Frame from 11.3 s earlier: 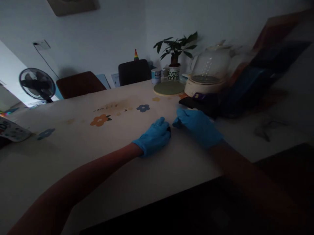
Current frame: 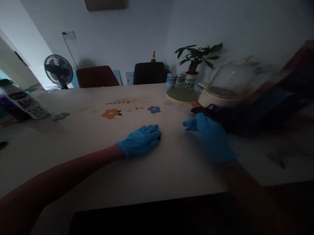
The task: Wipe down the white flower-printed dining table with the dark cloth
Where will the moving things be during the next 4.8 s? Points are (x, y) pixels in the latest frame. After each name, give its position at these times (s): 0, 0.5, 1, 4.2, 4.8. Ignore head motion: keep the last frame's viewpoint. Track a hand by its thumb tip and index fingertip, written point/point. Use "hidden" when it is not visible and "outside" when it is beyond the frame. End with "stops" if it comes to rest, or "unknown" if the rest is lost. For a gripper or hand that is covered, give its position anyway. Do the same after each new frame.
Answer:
small dark wiping cloth: (159, 138) (194, 136) (170, 155) hidden hidden
left hand: (158, 141)/(161, 138) (193, 140)/(193, 139) (166, 155)/(174, 153) (126, 102)/(125, 105) (154, 103)/(155, 102)
right hand: (199, 114)/(188, 124) (200, 113)/(196, 110) (199, 113)/(193, 111) (194, 128)/(186, 120) (194, 128)/(186, 122)

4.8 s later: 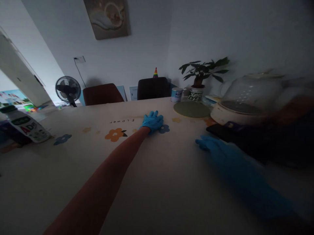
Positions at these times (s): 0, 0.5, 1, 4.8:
left hand: (160, 120)/(161, 118) (143, 120)/(143, 120) (97, 122)/(96, 125) (172, 133)/(173, 133)
right hand: (212, 152)/(199, 143) (211, 153)/(199, 142) (212, 148)/(201, 141) (202, 150)/(192, 145)

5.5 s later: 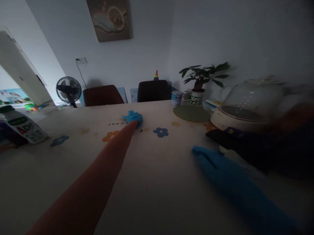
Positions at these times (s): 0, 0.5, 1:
left hand: (139, 115)/(137, 116) (101, 120)/(95, 121) (85, 132)/(79, 135)

